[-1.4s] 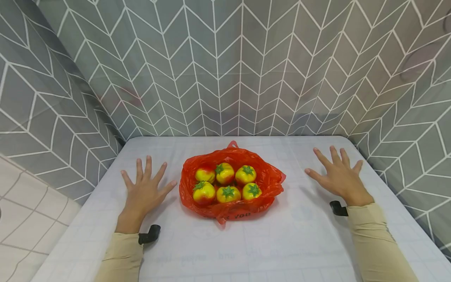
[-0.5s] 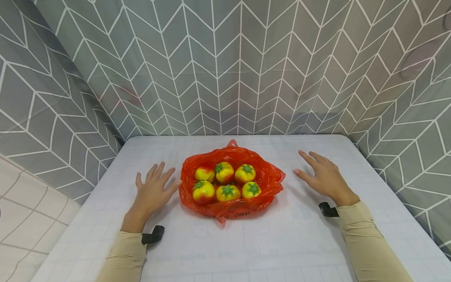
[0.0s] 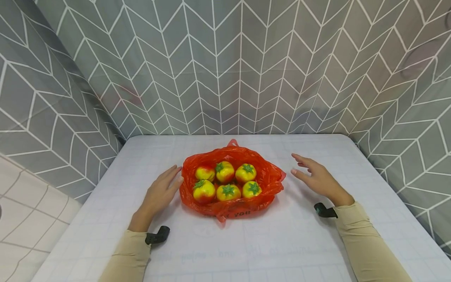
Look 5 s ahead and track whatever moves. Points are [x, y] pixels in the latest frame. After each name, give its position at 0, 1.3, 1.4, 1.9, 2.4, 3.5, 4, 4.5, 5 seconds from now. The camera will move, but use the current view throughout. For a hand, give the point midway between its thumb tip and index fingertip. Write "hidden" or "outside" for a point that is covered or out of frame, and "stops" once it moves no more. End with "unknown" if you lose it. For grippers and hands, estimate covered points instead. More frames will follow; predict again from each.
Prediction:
left hand: [178, 174] [190, 178] stops
right hand: [292, 164] [271, 159] [268, 160] [255, 167] [250, 176] [250, 192] stops

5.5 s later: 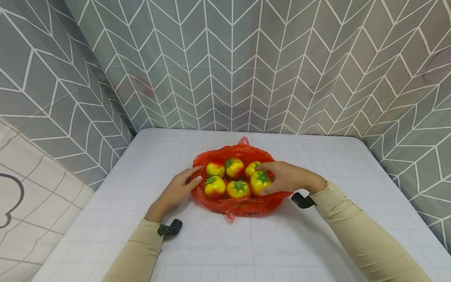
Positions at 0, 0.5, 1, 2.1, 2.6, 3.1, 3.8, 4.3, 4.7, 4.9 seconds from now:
yellow-red tomato: [261, 183] [259, 178] [257, 170] [270, 159] [280, 154] [287, 152] [297, 152] [301, 153] [304, 153] [305, 152]
right hand: [257, 183] [254, 178] [254, 169] [268, 156] [279, 151] [288, 147] [295, 147] [300, 148] [306, 148] [306, 148]

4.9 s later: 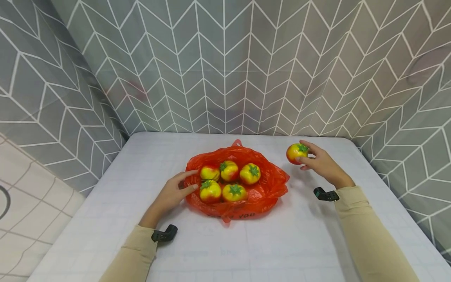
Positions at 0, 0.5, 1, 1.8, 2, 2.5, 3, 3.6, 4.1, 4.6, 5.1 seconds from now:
right hand: [299, 150] [298, 151] [299, 151] [296, 150] [296, 150] [296, 150] [301, 149] [298, 152] [282, 155] [266, 161] [255, 167]

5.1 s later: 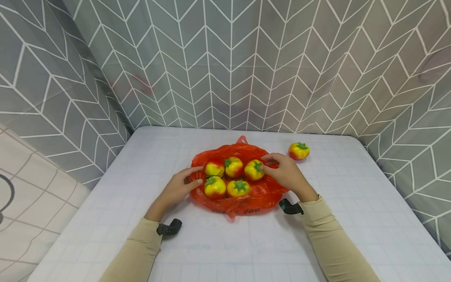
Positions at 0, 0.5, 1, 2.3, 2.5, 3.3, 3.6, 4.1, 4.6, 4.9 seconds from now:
yellow-red tomato: [254, 170] [254, 170] [254, 170] [254, 173] [255, 172] [259, 158] [263, 155] [268, 155] [273, 153] [280, 153]
right hand: [260, 164] [258, 165] [256, 166] [253, 174] [253, 173] [257, 155] [261, 151] [267, 150] [273, 148] [280, 147]

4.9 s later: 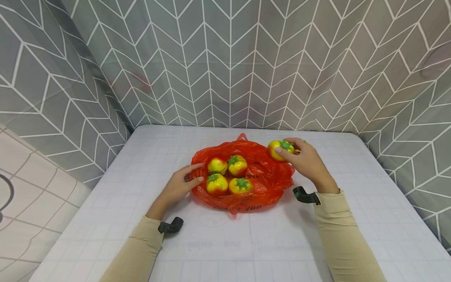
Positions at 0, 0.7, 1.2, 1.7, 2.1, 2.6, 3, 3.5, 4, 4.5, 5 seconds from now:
yellow-red tomato: [280, 150] [294, 152] [298, 153] [306, 155] [312, 154] [317, 156] [321, 155] stops
right hand: [280, 145] [294, 147] [300, 149] [308, 149] [315, 149] [319, 150] [324, 150] stops

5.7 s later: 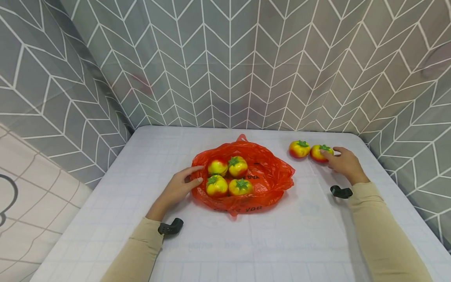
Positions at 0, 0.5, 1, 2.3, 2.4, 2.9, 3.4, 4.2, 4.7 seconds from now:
right hand: [331, 151] [337, 147] [314, 144] [260, 158] [257, 161] [246, 174] [242, 182] [240, 189] [241, 189]

